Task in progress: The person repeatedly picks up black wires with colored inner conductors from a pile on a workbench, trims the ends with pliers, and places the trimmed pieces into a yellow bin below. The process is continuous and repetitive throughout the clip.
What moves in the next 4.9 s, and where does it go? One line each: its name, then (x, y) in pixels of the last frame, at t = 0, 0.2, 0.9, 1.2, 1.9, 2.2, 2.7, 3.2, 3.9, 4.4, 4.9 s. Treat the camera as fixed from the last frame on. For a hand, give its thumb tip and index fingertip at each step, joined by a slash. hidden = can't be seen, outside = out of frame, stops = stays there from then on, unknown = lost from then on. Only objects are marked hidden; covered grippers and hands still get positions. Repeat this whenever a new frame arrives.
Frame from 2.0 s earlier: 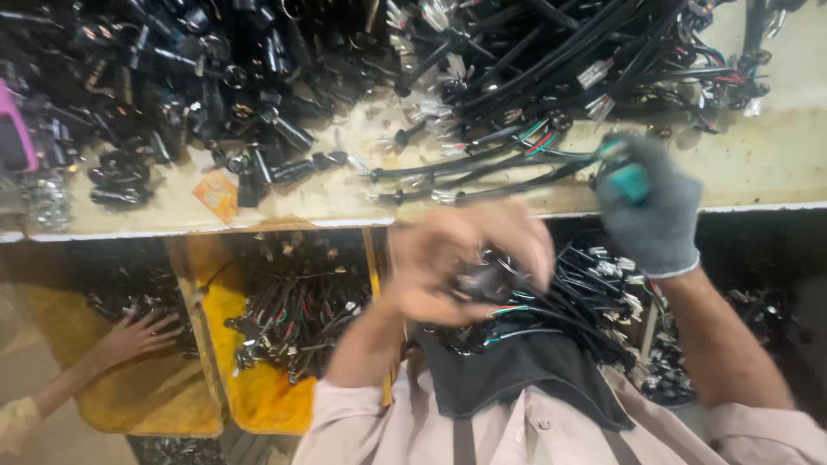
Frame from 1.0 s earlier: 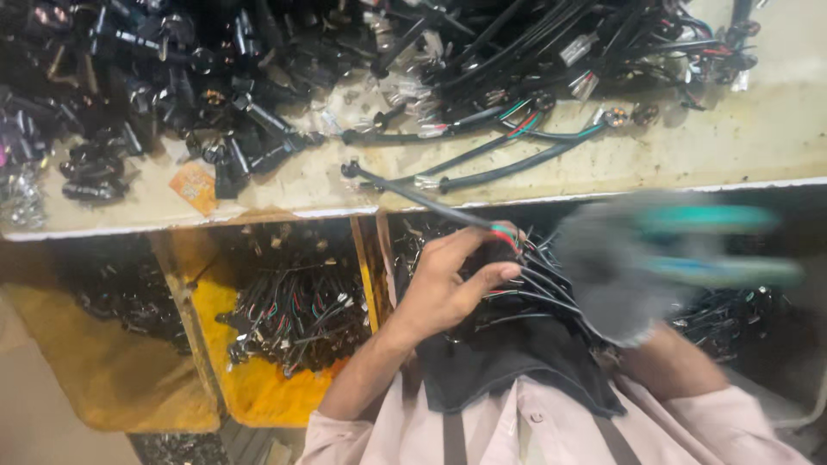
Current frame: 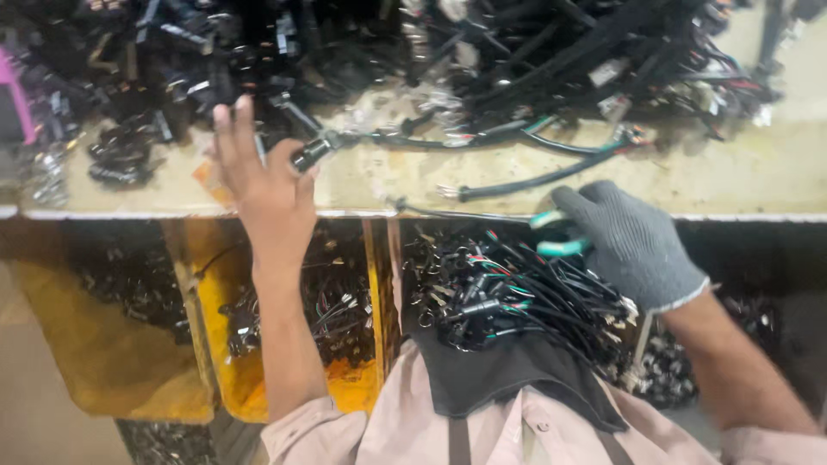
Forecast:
teal-handled pliers: (563, 234) (578, 233) (546, 302) (751, 326) (583, 212) (622, 196) (628, 273) (742, 278) (524, 124) (564, 199) (597, 184)
black cable with colored wires: (478, 216) (501, 222) (454, 237) (474, 250) hidden hidden hidden hidden hidden hidden hidden
black cable with colored wires: hidden hidden hidden hidden (552, 160) (565, 154) (554, 176) (527, 195) (558, 241) hidden hidden
black cable with colored wires: (452, 139) (452, 139) (452, 139) (452, 139) (452, 139) (452, 139) (452, 139) (452, 139) (425, 157) (474, 170) (490, 166)
black ignition switch barrel: (310, 154) (402, 238) (501, 265) (529, 282) hidden hidden hidden hidden hidden hidden hidden
black ignition switch barrel: hidden hidden hidden hidden hidden (327, 127) (527, 250) (510, 268) (567, 329) hidden hidden
left hand: (309, 164)/(296, 150) (442, 246)/(411, 207) (520, 267)/(524, 240) (543, 298)/(543, 264) (336, 95)/(359, 70) (351, 130)/(336, 95) (535, 262)/(547, 236) (526, 282)/(534, 251) (580, 364)/(603, 301) (404, 116)/(371, 84) (373, 126)/(358, 98)
right hand: (582, 233)/(556, 200) (592, 224)/(580, 198) (538, 276)/(532, 257) (625, 304)/(625, 277) (590, 217)/(591, 179) (629, 201)/(629, 171) (574, 269)/(570, 246) (614, 285)/(612, 238) (527, 132)/(534, 91) (576, 190)/(578, 169) (588, 191)/(598, 156)

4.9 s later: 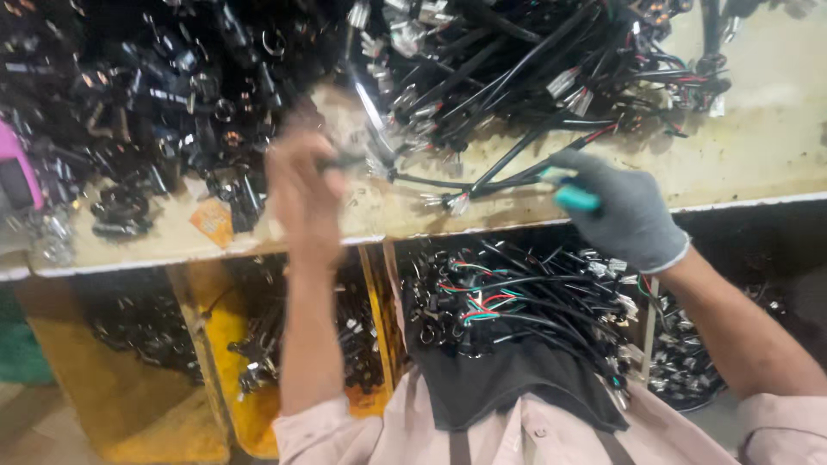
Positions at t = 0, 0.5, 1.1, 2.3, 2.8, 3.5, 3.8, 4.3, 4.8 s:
teal-handled pliers: (572, 190) (516, 341) (627, 164) (621, 178) (759, 270) (647, 207) (580, 192) (523, 327) (712, 248)
black cable with colored wires: (465, 185) (431, 212) (463, 237) hidden hidden hidden hidden hidden hidden
black cable with colored wires: (536, 169) (536, 169) (536, 169) (483, 186) (449, 229) (544, 331) (544, 331) hidden hidden
black cable with colored wires: hidden hidden hidden hidden hidden (621, 116) (607, 122) (516, 183) (524, 185)
black ignition switch barrel: (336, 163) (475, 275) (497, 319) hidden hidden hidden hidden hidden hidden
black ignition switch barrel: hidden hidden hidden (509, 260) (504, 271) (443, 344) (443, 344) hidden hidden
black ignition switch barrel: (284, 159) (284, 159) (284, 159) (284, 159) (284, 159) (284, 159) (284, 166) (487, 282) (500, 275)
left hand: (345, 161)/(330, 137) (498, 280)/(503, 250) (540, 331)/(524, 264) (519, 282)/(529, 247) (529, 288)/(527, 254) (374, 224)/(372, 215) (320, 171)/(305, 149) (500, 290)/(512, 254) (520, 288)/(519, 245)
right hand: (565, 197)/(569, 163) (519, 287)/(518, 282) (553, 187)/(559, 180) (561, 195)/(558, 197) (574, 274)/(579, 280) (632, 162)/(629, 155) (592, 181)/(609, 174) (531, 323)/(519, 283) (612, 261)/(616, 254)

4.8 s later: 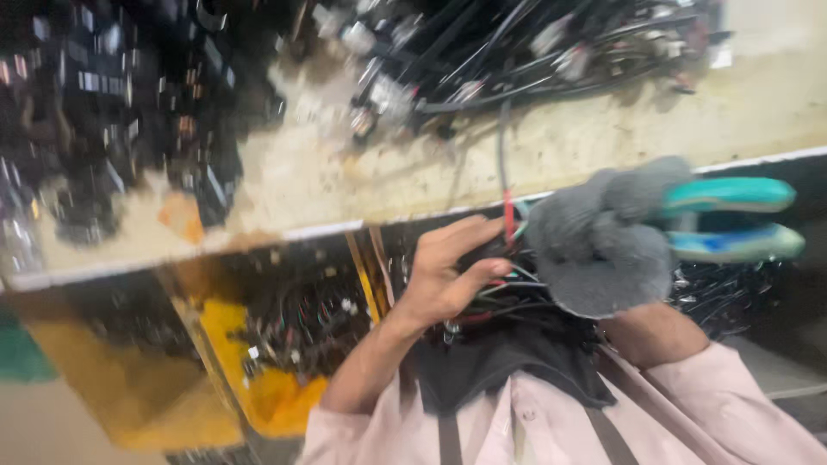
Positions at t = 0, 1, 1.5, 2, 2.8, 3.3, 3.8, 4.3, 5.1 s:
teal-handled pliers: (711, 220) (609, 119) (546, 46) (479, 1) (588, 155) (589, 157) (681, 150) (646, 243) (656, 79)
black cable with colored wires: (503, 161) (496, 153) (537, 196) (534, 271) (541, 321) (541, 321) (541, 321) hidden hidden
black cable with colored wires: hidden hidden hidden hidden (533, 113) (533, 115) (546, 112) (422, 179) (548, 320)
black ignition switch barrel: (485, 254) (478, 251) (545, 295) (510, 316) (463, 343) (463, 343) (463, 343) (463, 343) hidden
black ignition switch barrel: hidden hidden hidden hidden (224, 162) (472, 170) (464, 202) (478, 249) hidden
left hand: (507, 265)/(505, 220) (503, 264)/(498, 227) (534, 297)/(524, 218) (539, 295)/(577, 270) (253, 158)/(207, 147) (427, 176)/(426, 165) (481, 224)/(477, 173) (496, 259)/(501, 238) (315, 127)/(284, 99)
right hand: (602, 238)/(606, 229) (564, 173)/(577, 177) (526, 76)/(529, 69) (423, 23)/(426, 33) (580, 139)/(611, 113) (598, 157)/(616, 130) (614, 157)/(615, 143) (555, 255)/(557, 247) (631, 96)/(664, 86)

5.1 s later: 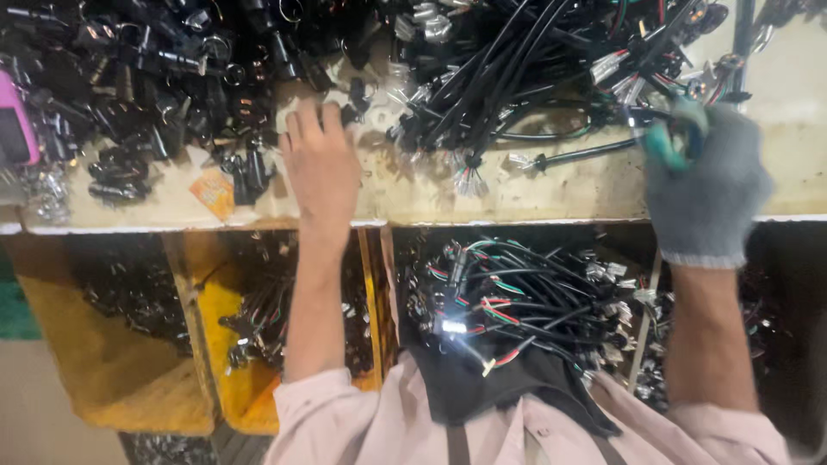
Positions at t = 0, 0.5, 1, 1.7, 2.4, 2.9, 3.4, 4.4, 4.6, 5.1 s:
teal-handled pliers: (675, 136) (640, 167) (644, 222) (663, 258) (601, 66) (568, 212) (678, 190) (675, 192) (593, 100) (578, 168)
black cable with colored wires: (594, 152) (586, 157) (574, 162) (553, 171) hidden hidden hidden hidden hidden hidden
black cable with colored wires: hidden hidden hidden hidden hidden (561, 122) (550, 151) (523, 221) (604, 265) hidden
black ignition switch barrel: (329, 119) (492, 222) (503, 236) (515, 246) hidden hidden hidden hidden hidden hidden
black ignition switch barrel: hidden hidden hidden hidden hidden hidden (517, 244) (514, 315) (535, 312) hidden
left hand: (357, 133)/(336, 103) (510, 254)/(511, 227) (507, 247)/(517, 225) (525, 265)/(529, 233) (582, 362)/(630, 332) (391, 61)/(369, 13) (503, 248)/(531, 224) (552, 340)/(567, 290) (532, 343)/(573, 304) (323, 87)/(321, 59)
right hand: (650, 147)/(681, 143) (628, 173)/(644, 167) (587, 217)/(590, 192) (588, 237)/(591, 231) (603, 89)/(610, 76) (586, 194)/(596, 182) (599, 196)/(613, 181) (577, 153)/(579, 152) (564, 109)/(585, 70) (584, 160)/(598, 133)

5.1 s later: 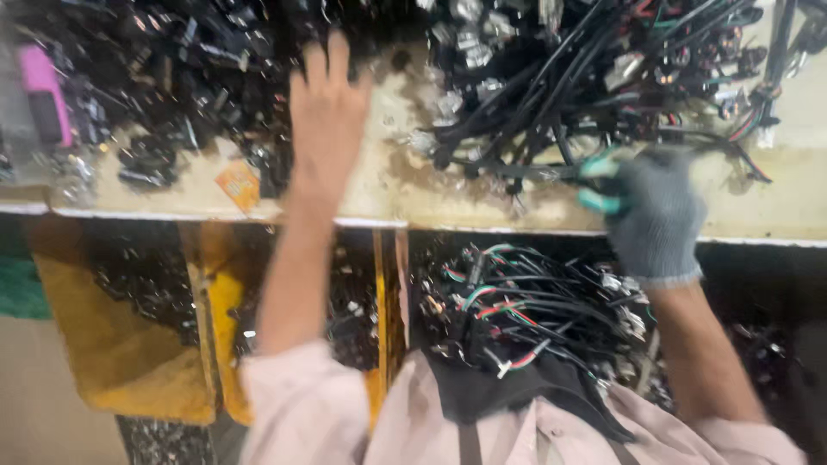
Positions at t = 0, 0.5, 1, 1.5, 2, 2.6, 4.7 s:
teal-handled pliers: (601, 185) (548, 228) (545, 324) (792, 314) (635, 225) (590, 208) (567, 62)
black cable with colored wires: (536, 172) (470, 192) (455, 259) (478, 263) (562, 326) hidden hidden
black cable with colored wires: hidden (597, 148) (597, 148) (597, 148) (577, 158) (564, 151) (578, 344)
black ignition switch barrel: hidden (512, 234) (514, 262) (526, 298) hidden hidden hidden
black ignition switch barrel: hidden hidden hidden hidden hidden (328, 155) (500, 350)
left hand: (355, 90)/(356, 63) (523, 259)/(517, 221) (525, 273)/(540, 252) (548, 313)/(556, 279) (384, 250)/(371, 223) (327, 177)/(308, 144) (472, 361)/(491, 339)
right hand: (607, 177)/(623, 152) (574, 228)/(586, 213) (546, 285)/(541, 263) (655, 310)/(652, 286) (642, 223)/(645, 186) (604, 220)/(616, 198) (611, 62)/(618, 21)

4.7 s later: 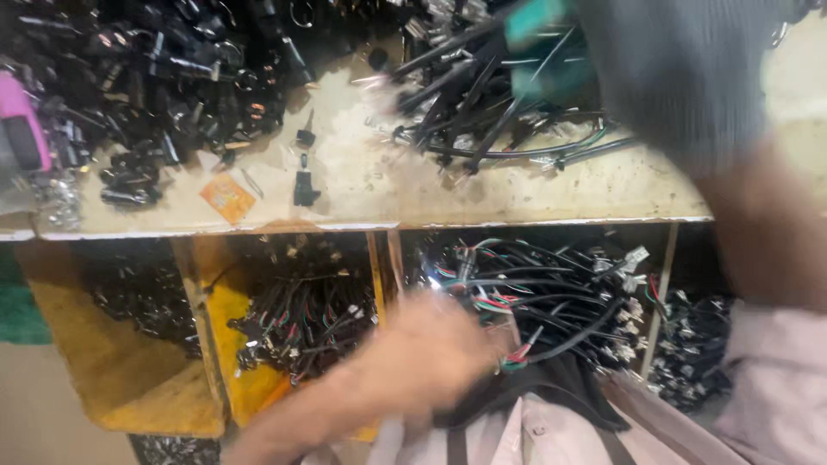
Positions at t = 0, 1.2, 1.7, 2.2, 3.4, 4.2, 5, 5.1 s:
teal-handled pliers: (545, 49) (603, 190) (624, 254) (782, 256) (583, 191) (603, 216) (538, 342) (584, 267)
black cable with colored wires: hidden (512, 151) (489, 179) (512, 183) hidden hidden hidden hidden
black cable with colored wires: hidden hidden hidden hidden (502, 149) (539, 135) (464, 233) (457, 240)
black ignition switch barrel: (304, 185) (469, 211) (518, 225) (526, 256) hidden hidden hidden hidden
black ignition switch barrel: hidden hidden hidden hidden hidden (457, 207) (501, 263) (505, 265)
left hand: (470, 359)/(488, 336) (482, 224)/(467, 194) (523, 228)/(532, 211) (536, 255)/(537, 227) (203, 55)/(126, 10) (471, 234)/(469, 188) (526, 269)/(535, 246) (527, 267)/(530, 243)
right hand: (591, 45)/(594, 3) (595, 183)/(616, 156) (582, 213)/(587, 176) (638, 242)/(636, 218) (598, 205)/(587, 157) (596, 186)/(615, 166) (556, 302)/(546, 284) (544, 297)/(541, 275)

